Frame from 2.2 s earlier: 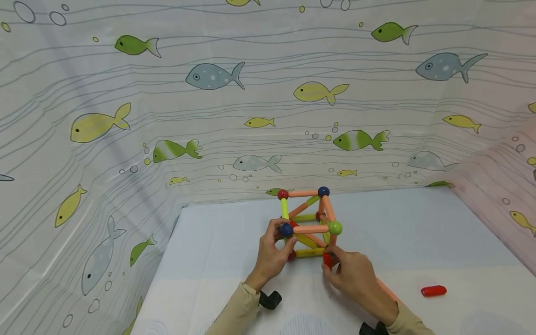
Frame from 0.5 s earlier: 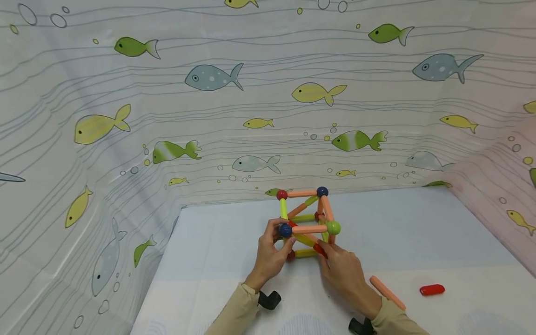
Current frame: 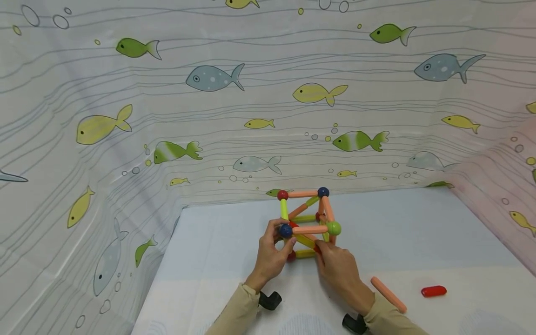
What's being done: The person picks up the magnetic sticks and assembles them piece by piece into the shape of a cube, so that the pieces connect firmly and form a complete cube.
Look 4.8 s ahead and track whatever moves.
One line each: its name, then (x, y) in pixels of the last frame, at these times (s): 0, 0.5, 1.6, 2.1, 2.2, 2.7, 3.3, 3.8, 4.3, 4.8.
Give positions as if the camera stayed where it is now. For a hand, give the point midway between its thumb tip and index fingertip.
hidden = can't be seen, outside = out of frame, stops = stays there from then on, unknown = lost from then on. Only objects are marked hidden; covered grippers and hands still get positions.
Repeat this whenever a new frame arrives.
long peach magnetic stick: (389, 294) (389, 294) hidden (388, 295) (388, 294) (368, 224) (318, 202) (298, 212) stops
right hand: (312, 251) (311, 248) (345, 265) (372, 286) (371, 284) (367, 216) (322, 192) (300, 200) (301, 204) (311, 201)

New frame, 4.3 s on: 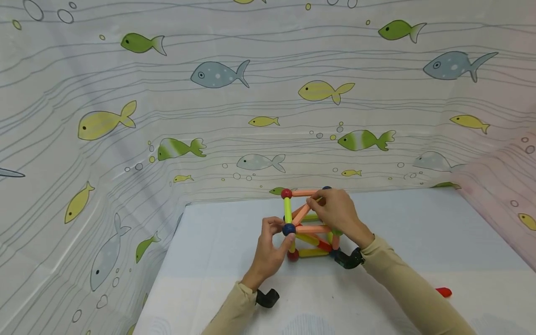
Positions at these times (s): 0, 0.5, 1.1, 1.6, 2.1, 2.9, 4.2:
short red magnetic stick: (442, 292) (442, 292) (442, 292) (437, 290) (403, 240) (350, 189) (317, 199)
left hand: (283, 227) (287, 223) (293, 225) (294, 224) (296, 223) (293, 225) (292, 225)
right hand: (305, 204) (316, 200) (406, 254) (428, 292) (395, 245) (343, 193) (311, 202)

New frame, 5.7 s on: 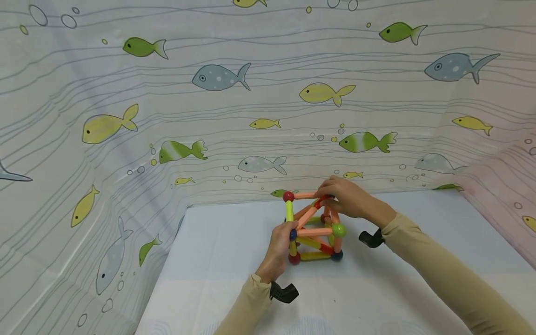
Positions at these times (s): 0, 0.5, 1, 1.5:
right hand: (314, 203) (334, 204) (332, 212) unknown

